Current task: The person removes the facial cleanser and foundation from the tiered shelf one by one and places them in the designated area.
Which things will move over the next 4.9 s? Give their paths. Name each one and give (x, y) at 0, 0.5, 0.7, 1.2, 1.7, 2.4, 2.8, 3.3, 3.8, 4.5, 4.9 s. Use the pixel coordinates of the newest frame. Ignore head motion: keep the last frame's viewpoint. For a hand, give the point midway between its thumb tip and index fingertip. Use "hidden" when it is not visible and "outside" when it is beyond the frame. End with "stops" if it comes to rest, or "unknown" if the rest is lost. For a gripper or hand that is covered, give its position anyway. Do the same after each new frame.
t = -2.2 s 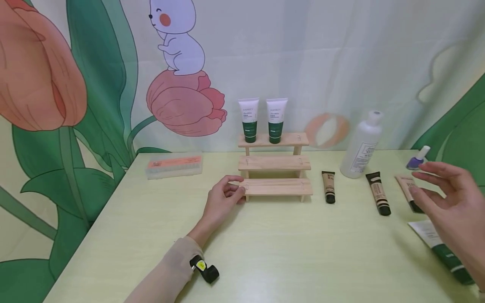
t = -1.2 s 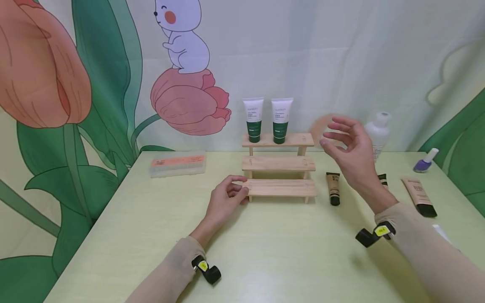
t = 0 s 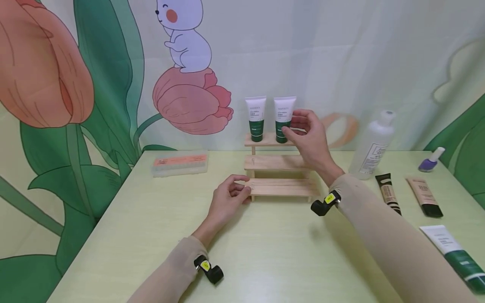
white and green facial cleanser tube: (283, 120) (284, 119) (284, 119) (293, 115) (313, 111) (366, 109) (395, 114) (413, 135) (416, 172) (417, 216) (417, 239)
right hand: (284, 123) (281, 125) (282, 125) (290, 121) (308, 118) (355, 117) (379, 124) (397, 143) (401, 175) (402, 212) (405, 229)

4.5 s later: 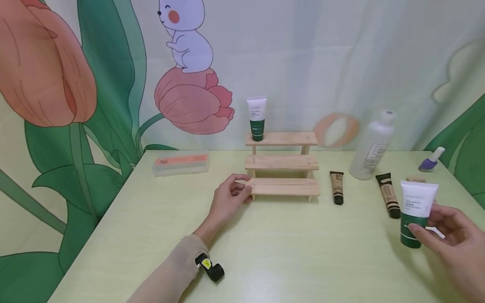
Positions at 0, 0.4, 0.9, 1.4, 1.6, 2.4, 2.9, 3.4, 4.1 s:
white and green facial cleanser tube: (415, 214) (414, 234) (413, 247) (400, 253) stops
right hand: (402, 211) (404, 228) (405, 237) (405, 231) (405, 226) (358, 181) (315, 139) (292, 128) (267, 121)

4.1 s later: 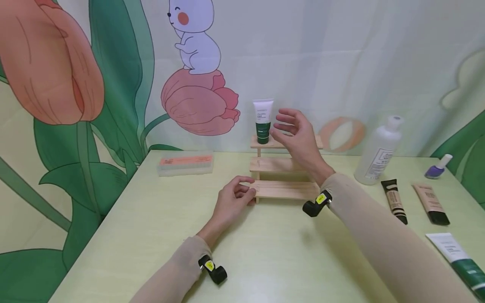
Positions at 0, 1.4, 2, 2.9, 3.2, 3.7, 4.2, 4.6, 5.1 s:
white and green facial cleanser tube: (263, 121) (265, 121) (292, 112) (354, 121) (369, 130) (382, 155) (378, 176) (372, 198) (368, 222)
right hand: (272, 123) (264, 127) (287, 120) (342, 131) (355, 141) (367, 163) (366, 181) (361, 199) (358, 219)

